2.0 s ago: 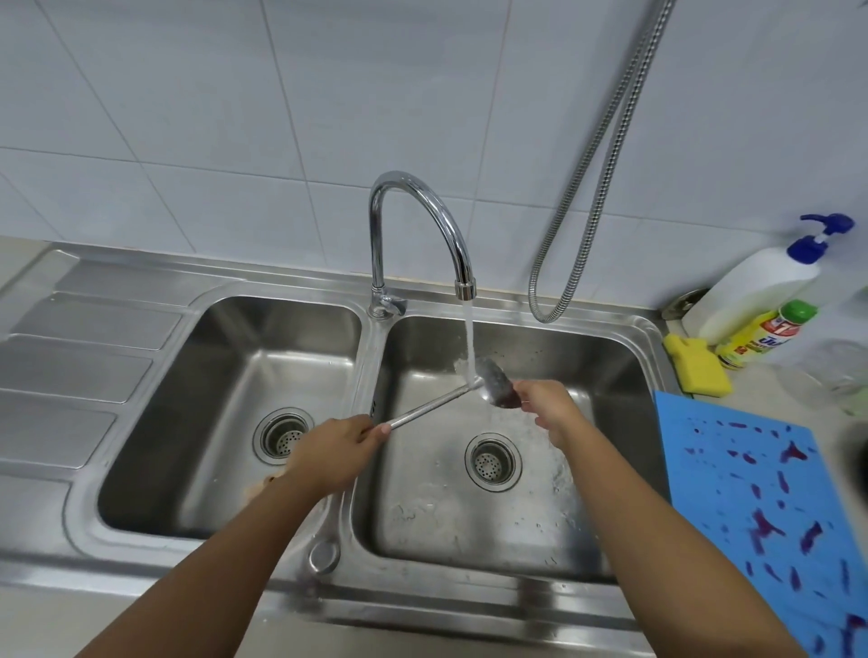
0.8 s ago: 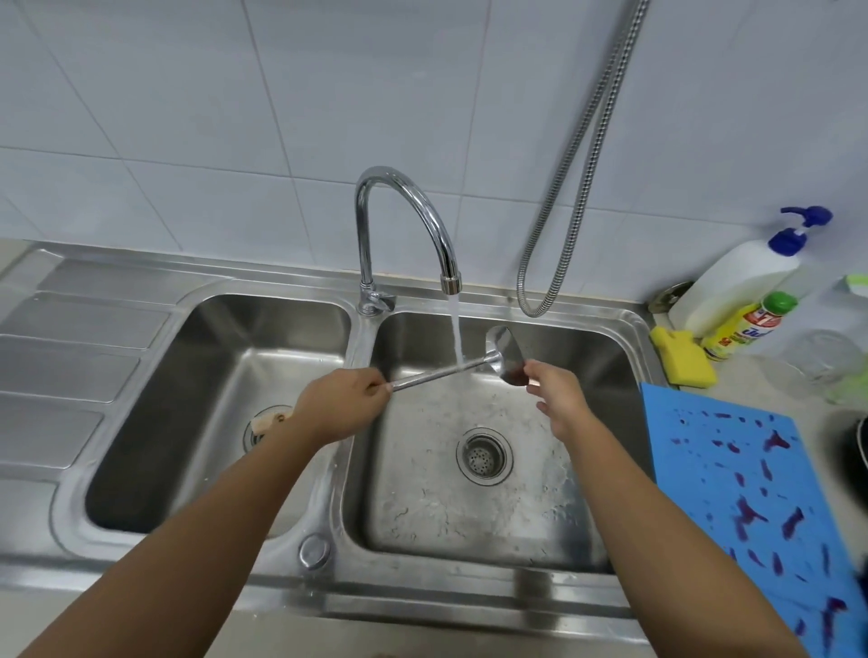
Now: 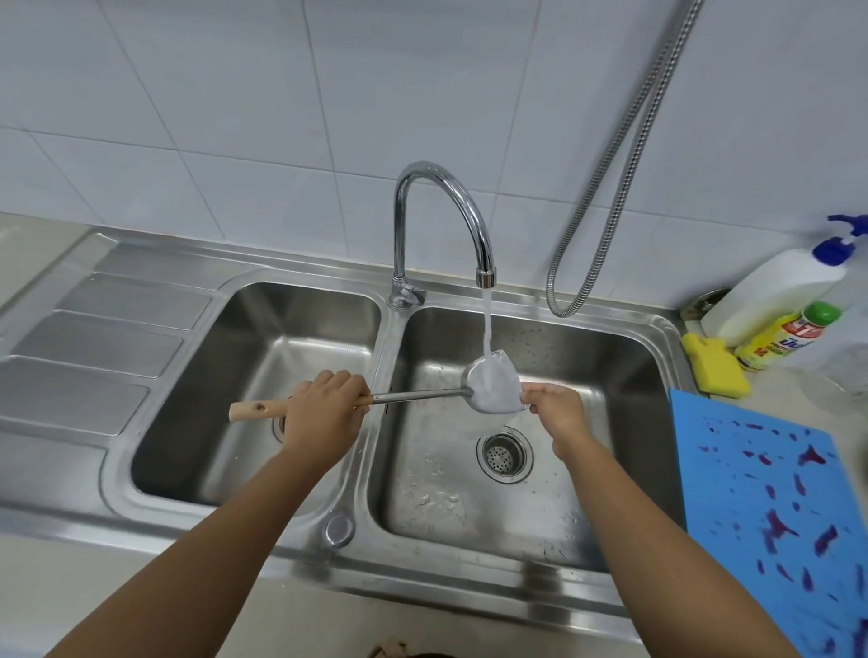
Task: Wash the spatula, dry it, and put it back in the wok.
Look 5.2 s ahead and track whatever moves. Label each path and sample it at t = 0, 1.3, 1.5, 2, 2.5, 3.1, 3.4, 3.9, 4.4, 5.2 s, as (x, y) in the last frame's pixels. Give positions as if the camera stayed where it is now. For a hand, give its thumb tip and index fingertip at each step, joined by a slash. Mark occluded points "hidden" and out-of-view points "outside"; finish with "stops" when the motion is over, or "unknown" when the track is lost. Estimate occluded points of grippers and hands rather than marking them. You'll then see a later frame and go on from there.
metal spatula with wooden handle: (387, 397) (368, 397) (364, 411) (364, 420) (353, 419) (351, 418) (384, 420) (458, 417) (576, 425) (716, 485)
chrome faucet lever: (415, 296) (415, 296) (415, 296) (415, 296) (407, 289) (421, 272) stops
left hand: (361, 412)/(357, 407) (344, 397)/(348, 395) (340, 409)/(344, 409) (346, 419)/(347, 429) (338, 414)/(338, 429) (334, 411)/(327, 432) (369, 426)/(366, 429) (431, 420)/(433, 413) (557, 431)/(555, 418) (690, 485)/(684, 489)
right hand: (524, 399)/(517, 390) (510, 414)/(498, 401) (504, 409)/(495, 401) (414, 347)/(428, 299) (410, 307)/(425, 255) (463, 361)/(487, 331) (510, 419)/(509, 411) (595, 443)/(613, 429) (769, 488)/(766, 476) outside

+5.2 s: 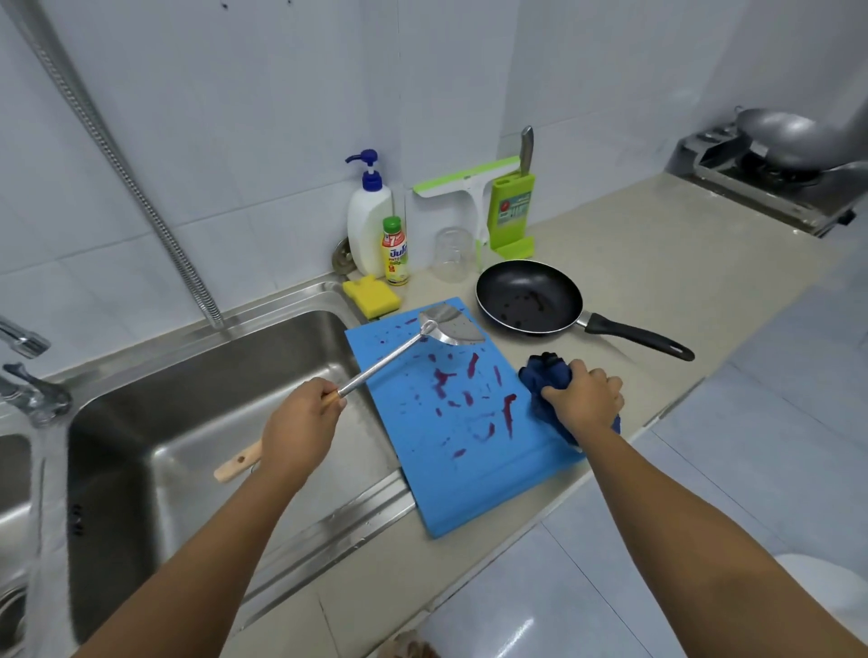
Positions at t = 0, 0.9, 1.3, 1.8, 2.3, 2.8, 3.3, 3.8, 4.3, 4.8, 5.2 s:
metal spatula with wooden handle: (355, 383) (330, 387) (282, 411) (240, 426) (204, 448) (186, 486) (169, 492) (163, 494) (157, 488) (161, 480) (165, 479)
dark blue cloth: (553, 391) (434, 320) (323, 343) (268, 375) (298, 335) (281, 392) (294, 378) (308, 379) (276, 402) (288, 389) (294, 384)
left hand: (340, 395)/(337, 400) (321, 395)/(324, 406) (269, 421)/(271, 442) (230, 429)/(233, 444) (183, 465)/(189, 458) (169, 497)/(170, 504) (150, 506)/(153, 509) (151, 502)/(155, 510) (142, 498)/(137, 515) (147, 487)/(149, 501) (150, 484)/(153, 499)
right hand: (548, 387)/(568, 381) (437, 314)/(455, 297) (332, 344)/(327, 298) (259, 382)/(259, 335) (279, 324)/(293, 300) (261, 393)/(256, 356) (265, 373)/(268, 342) (282, 364)/(289, 344) (263, 392)/(258, 356) (270, 396)/(275, 351) (276, 380)/(271, 345)

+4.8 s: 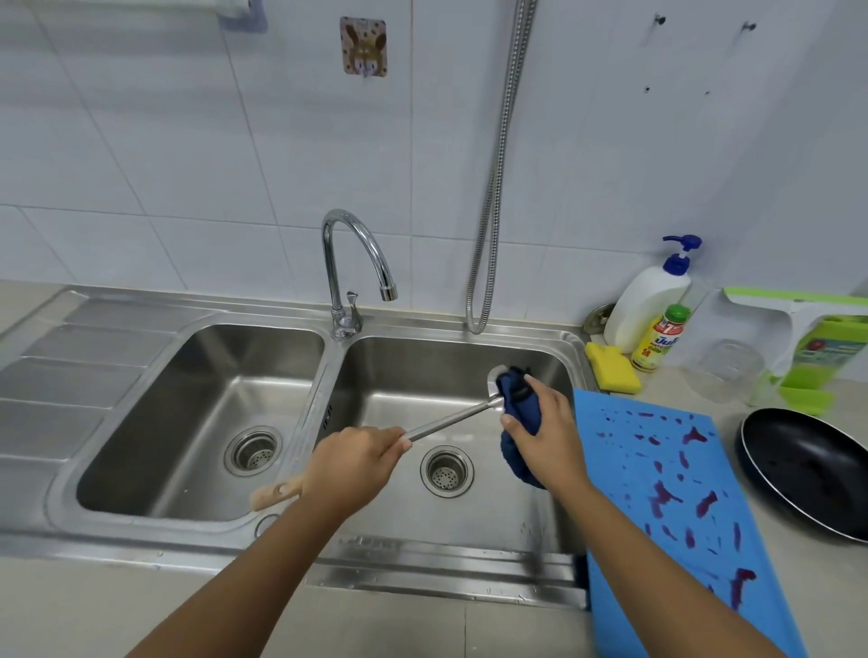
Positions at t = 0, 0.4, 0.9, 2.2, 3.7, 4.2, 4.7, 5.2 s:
metal spatula with wooden handle: (414, 434) (417, 435) (419, 437) (413, 416) (436, 441) (449, 440) (454, 439) (411, 454)
dark blue cloth: (519, 417) (527, 416) (551, 405) (545, 416) (502, 417) (495, 419) (487, 426) (470, 413)
left hand: (407, 434)/(397, 443) (411, 434)/(400, 444) (413, 437)/(405, 444) (408, 418)/(394, 426) (425, 438)/(419, 454) (449, 446)/(439, 457) (449, 441)/(444, 454) (404, 459)/(403, 478)
right hand: (506, 415)/(526, 379) (517, 404)/(526, 372) (542, 384)/(554, 372) (543, 403)/(534, 395) (495, 409)/(510, 382) (490, 426)/(493, 392) (486, 434)/(485, 404) (466, 420)/(470, 394)

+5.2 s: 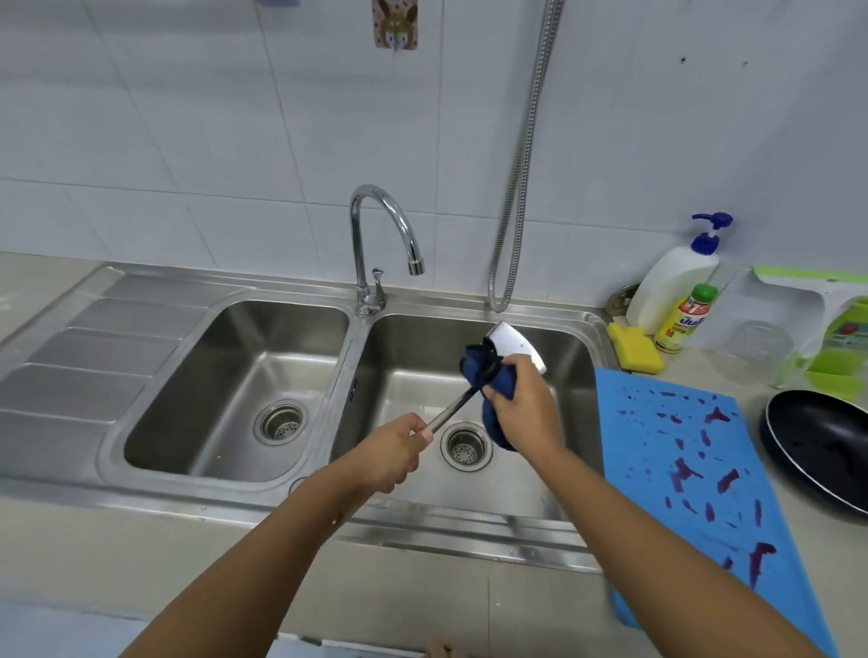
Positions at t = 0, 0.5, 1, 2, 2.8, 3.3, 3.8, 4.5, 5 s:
metal spatula with wooden handle: (438, 422) (391, 434) (358, 438) (377, 420) (384, 421) (389, 412) (381, 420) (387, 415) (396, 392)
dark blue cloth: (495, 385) (469, 419) (468, 390) (454, 399) (502, 395) (469, 372) (425, 408) (452, 399) (478, 349)
left hand: (432, 426)/(430, 444) (384, 436)/(379, 454) (353, 437)/(347, 457) (368, 423)/(369, 441) (374, 424)/(375, 442) (379, 412)/(375, 427) (376, 419)/(368, 437) (382, 416)/(382, 434) (387, 397)/(377, 418)
right hand: (491, 391)/(495, 367) (479, 440)/(465, 408) (463, 395)/(465, 382) (450, 418)/(457, 392) (497, 411)/(511, 392) (471, 384)/(475, 359) (421, 411)/(419, 389) (449, 397)/(448, 382) (476, 362)/(484, 334)

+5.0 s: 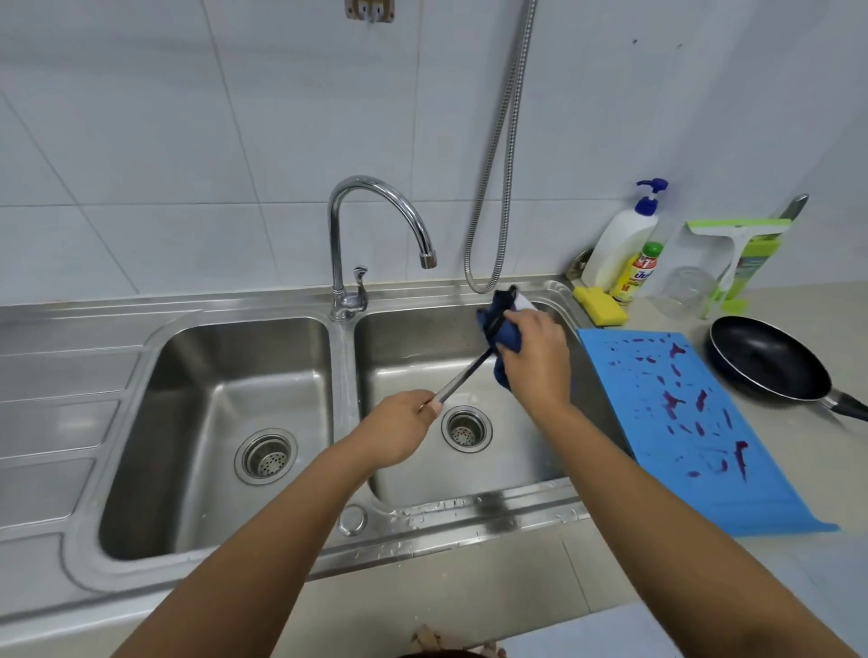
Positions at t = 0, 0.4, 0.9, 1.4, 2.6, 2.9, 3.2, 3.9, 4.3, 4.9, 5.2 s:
metal spatula with wooden handle: (445, 392) (449, 402) (449, 402) (444, 417) (722, 421) (752, 431) (804, 446) outside outside outside outside
dark blue cloth: (503, 332) (505, 355) (529, 330) (523, 356) (798, 453) (797, 460) (797, 460) (797, 460) (797, 460) hidden hidden
left hand: (437, 398)/(431, 422) (446, 406)/(439, 427) (444, 404)/(438, 426) (438, 421)/(438, 439) (717, 427)/(722, 438) (749, 435)/(750, 447) (796, 449)/(800, 464) outside outside outside outside
right hand: (507, 345)/(509, 316) (514, 368)/(514, 338) (535, 341)/(539, 318) (531, 371)/(531, 338) (812, 457)/(815, 434) (804, 450)/(818, 429) outside outside outside outside outside

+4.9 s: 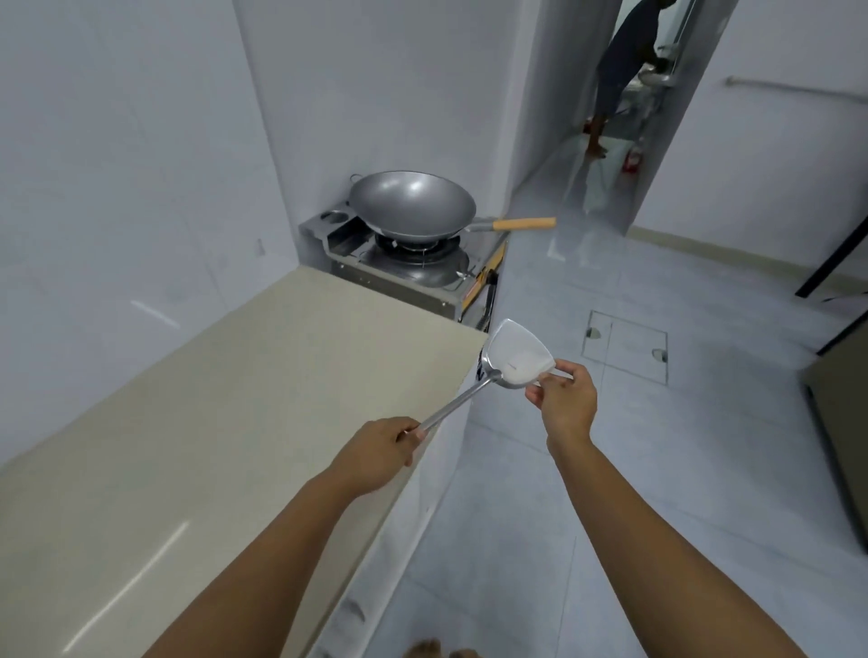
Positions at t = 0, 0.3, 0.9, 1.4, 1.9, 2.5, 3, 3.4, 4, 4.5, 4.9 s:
metal spatula with wooden handle: (429, 423) (464, 316) (483, 234) (468, 208) (473, 207) (470, 209) (474, 211) (478, 209) stops
steel wok with wooden handle: (412, 205) (412, 205) (412, 205) (419, 202) (427, 198) (437, 192) (442, 187) (448, 183) (455, 180) stops
left hand: (420, 425)/(421, 445) (455, 322)/(458, 337) (476, 245)/(477, 252) (457, 224)/(460, 231) (468, 225)/(457, 225) (469, 232)/(453, 228) (470, 231)/(463, 235) (472, 228)/(468, 235) (470, 226)/(466, 234) (470, 222)/(458, 231) (454, 262)/(435, 277)
right hand: (549, 379)/(553, 364) (548, 277)/(552, 266) (511, 194)/(508, 185) (489, 224)/(475, 215) (495, 228)/(479, 217) (500, 221)/(485, 213) (502, 221)/(485, 213) (501, 221)/(487, 217) (498, 225)/(484, 222) (490, 219)/(475, 209) (462, 238)/(437, 233)

